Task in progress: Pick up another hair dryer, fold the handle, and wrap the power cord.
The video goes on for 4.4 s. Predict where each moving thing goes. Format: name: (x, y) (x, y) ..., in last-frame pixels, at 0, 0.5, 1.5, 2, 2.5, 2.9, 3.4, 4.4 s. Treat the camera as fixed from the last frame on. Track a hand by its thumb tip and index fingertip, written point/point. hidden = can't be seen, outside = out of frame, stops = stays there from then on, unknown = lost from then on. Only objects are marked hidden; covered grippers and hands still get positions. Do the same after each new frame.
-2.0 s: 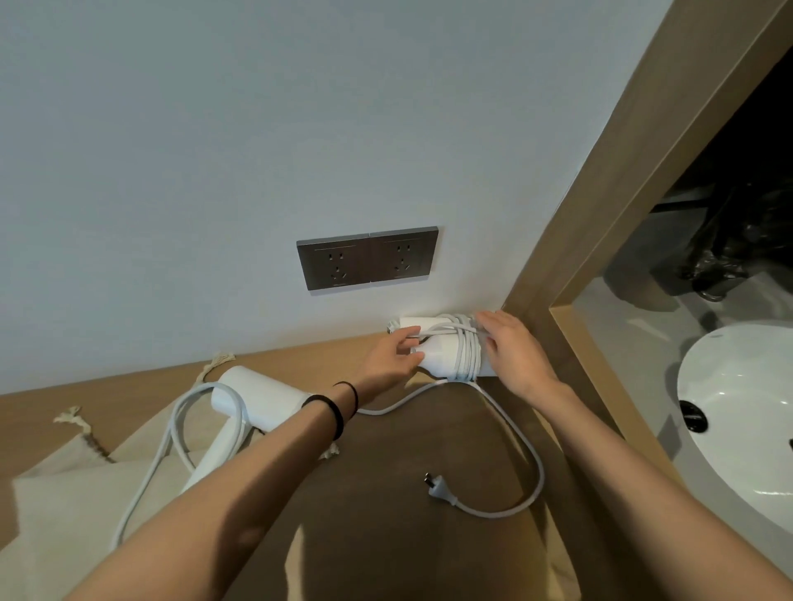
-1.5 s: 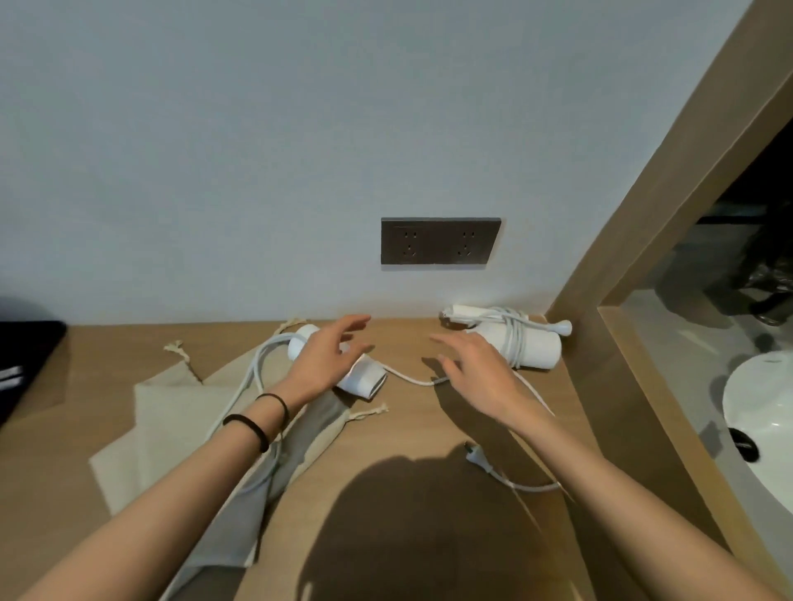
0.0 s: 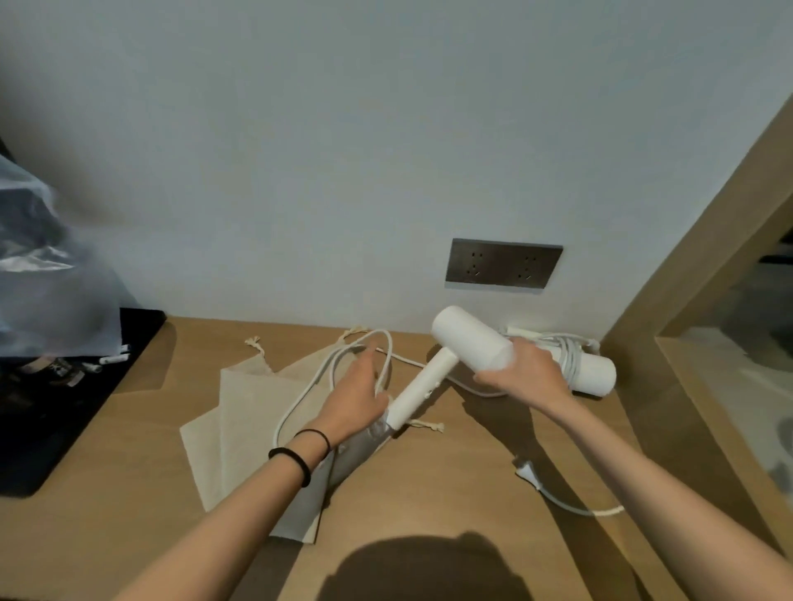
white folding hair dryer: (471, 340) (521, 204) (497, 185) (424, 180) (416, 161) (396, 218) (387, 252) (398, 246)
left hand: (385, 388)/(377, 337) (477, 208)/(433, 164) (502, 189)/(464, 147) (425, 161)/(367, 171) (438, 176)/(394, 105) (431, 193)/(399, 178) (423, 222)/(391, 213) (406, 204)/(388, 199)
right hand: (474, 377)/(500, 355) (535, 270)/(572, 193) (498, 246)/(545, 162) (408, 295)/(438, 260) (466, 257)/(471, 236) (477, 251)/(473, 259) (468, 280)/(459, 291) (451, 279)/(428, 317)

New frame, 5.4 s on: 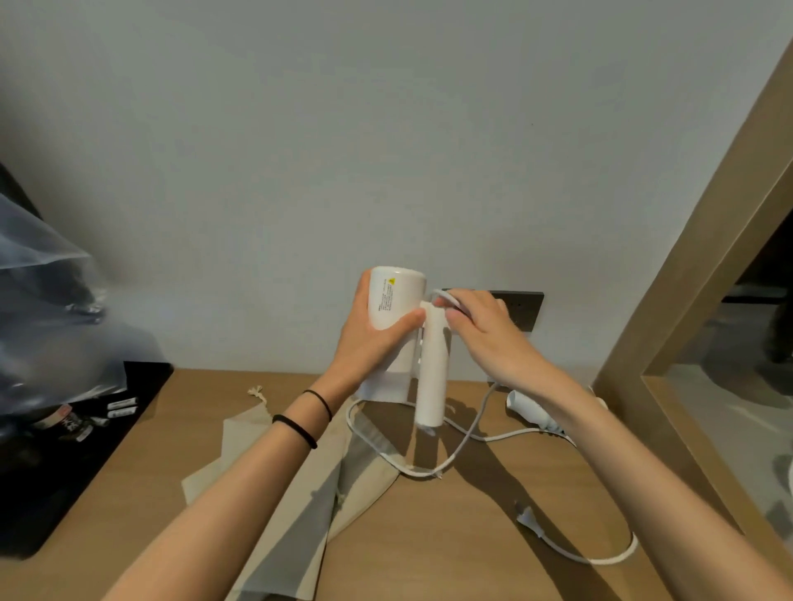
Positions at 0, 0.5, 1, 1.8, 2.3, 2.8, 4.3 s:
white folding hair dryer: (399, 337) (414, 334) (422, 334) (398, 283) (408, 307) (415, 386) (387, 299)
left hand: (425, 309)/(397, 281) (415, 288)/(392, 259) (412, 293)/(396, 287) (363, 256)/(348, 263) (369, 280)/(376, 279) (397, 345)/(402, 322) (396, 295)/(374, 266)
right hand: (448, 305)/(431, 303) (442, 306)/(428, 279) (452, 299)/(431, 276) (391, 348)/(373, 337) (426, 351)/(414, 359) (452, 343)/(446, 355) (440, 296)/(415, 301)

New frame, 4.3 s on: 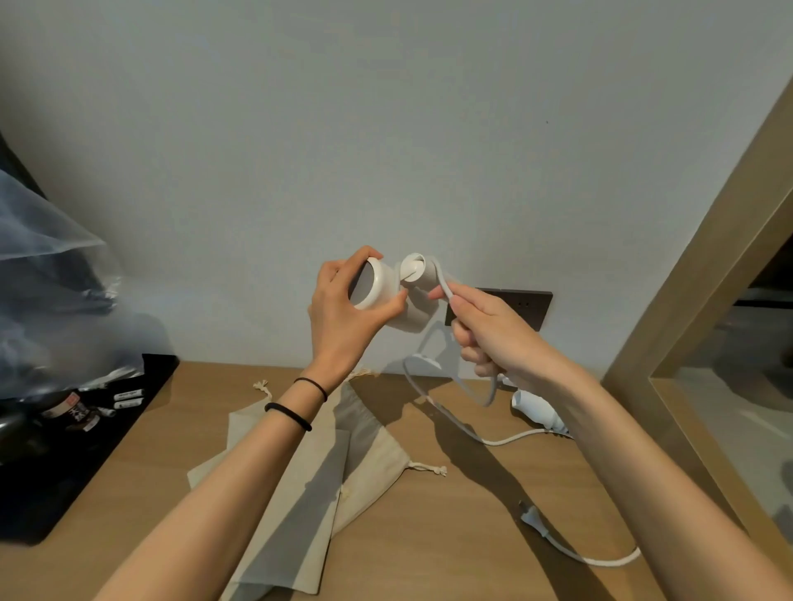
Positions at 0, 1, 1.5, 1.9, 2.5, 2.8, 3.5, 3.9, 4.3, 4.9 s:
white folding hair dryer: (399, 295) (423, 279) (428, 387) (418, 360) (417, 300) (428, 291) (417, 373) (426, 375) (419, 361) (411, 330)
left hand: (407, 291)/(387, 262) (382, 257)/(390, 255) (401, 343)/(414, 314) (400, 335)/(396, 314) (388, 285)/(379, 285) (391, 275)/(389, 273) (392, 335)/(405, 307) (409, 344)/(410, 319) (406, 340)/(409, 313) (399, 314)/(384, 295)
right hand: (453, 293)/(427, 297) (427, 329)/(436, 363) (463, 314)/(492, 342) (472, 300)/(464, 331) (416, 332)/(406, 348) (424, 317)/(424, 360) (467, 333)/(487, 353) (460, 320)/(457, 341) (454, 322)/(465, 350) (448, 305)/(432, 316)

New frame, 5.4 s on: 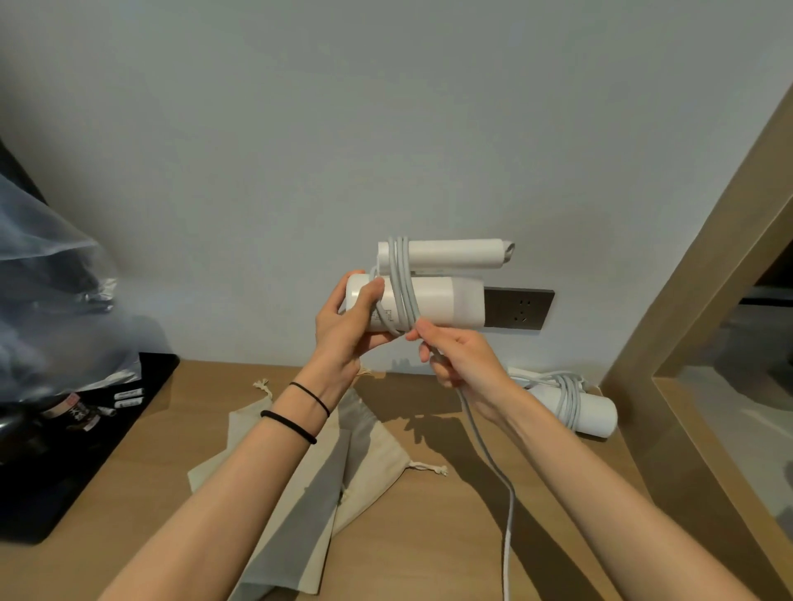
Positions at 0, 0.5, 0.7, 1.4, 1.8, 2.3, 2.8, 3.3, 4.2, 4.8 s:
white folding hair dryer: (416, 297) (412, 294) (422, 333) (427, 394) (424, 385) (410, 333) (414, 328) (405, 370) (400, 444) (408, 439)
left hand: (383, 284)/(377, 279) (367, 280)/(377, 280) (381, 304)/(392, 295) (404, 360)/(408, 339) (403, 356)/(404, 335) (384, 313)/(375, 307) (384, 312)/(384, 320) (381, 362)/(382, 380) (365, 421)/(373, 451) (411, 460)/(408, 425)
right hand: (417, 318)/(404, 337) (436, 346)/(447, 368) (470, 347)/(485, 355) (461, 325)/(464, 347) (454, 324)/(458, 353) (425, 340)/(416, 360) (425, 345)/(435, 374) (430, 397)/(432, 413) (420, 454)/(420, 479) (426, 454)/(427, 480)

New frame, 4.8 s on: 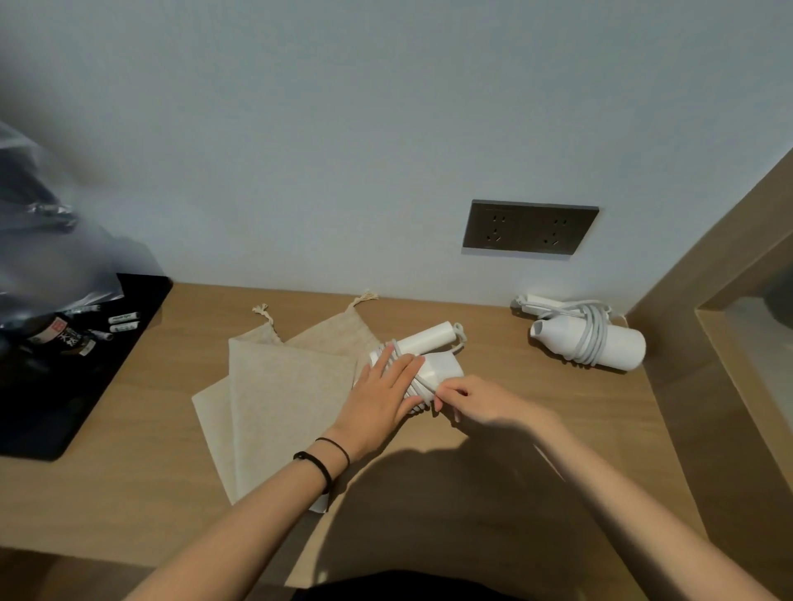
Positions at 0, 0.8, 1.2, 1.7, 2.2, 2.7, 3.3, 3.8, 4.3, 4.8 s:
white folding hair dryer: (418, 372) (384, 375) (381, 378) (377, 387) (442, 386) (455, 397) (476, 416) (475, 414) (472, 418) (470, 421)
left hand: (420, 394)/(417, 357) (402, 391)/(398, 374) (421, 365)/(419, 380) (412, 374)/(414, 387) (440, 332)/(468, 345) (441, 335)/(453, 322) (467, 342)/(481, 326) (465, 355)/(482, 348) (472, 359)/(481, 353) (460, 354)/(458, 365)
right hand: (436, 388)/(437, 413) (436, 387)/(452, 374) (438, 359)/(452, 337) (428, 374)/(440, 377) (467, 309)/(505, 326) (473, 311)/(478, 326) (498, 328)/(493, 334) (499, 333)/(495, 336) (496, 362)/(484, 329) (491, 363)/(489, 346)

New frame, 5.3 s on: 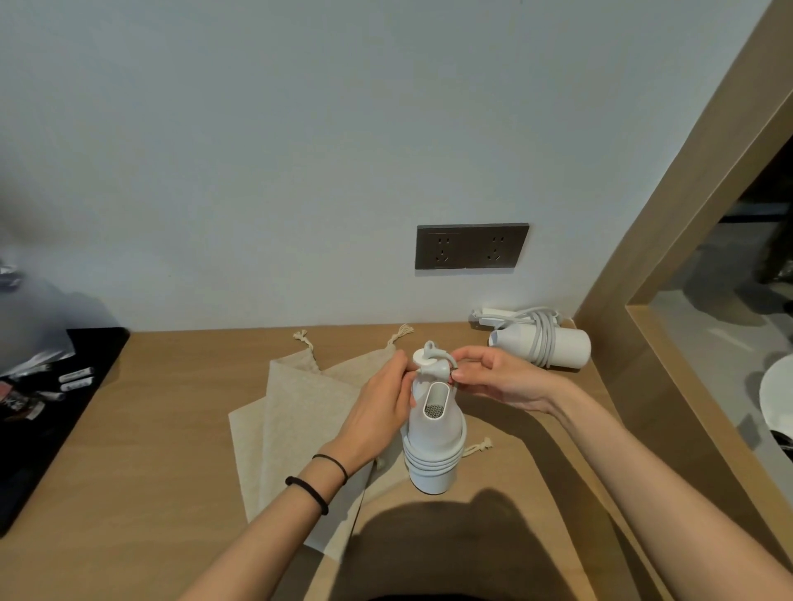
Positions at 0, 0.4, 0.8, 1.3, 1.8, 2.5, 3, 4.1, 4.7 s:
white folding hair dryer: (434, 435) (431, 436) (427, 432) (431, 431) (438, 433) (451, 436) (456, 438) (436, 472) (457, 449)
left hand: (414, 372)/(414, 382) (408, 377)/(408, 387) (413, 368)/(405, 380) (430, 371)/(424, 369) (439, 374)/(434, 382) (458, 376)/(455, 391) (458, 378)/(459, 396) (440, 400)/(450, 382) (456, 385)/(458, 368)
right hand: (450, 377)/(438, 365) (448, 380)/(433, 369) (444, 375)/(436, 361) (452, 373)/(445, 356) (451, 376)/(458, 359) (475, 378)/(473, 373) (476, 374)/(478, 369) (455, 385)/(458, 376) (491, 346)/(488, 333)

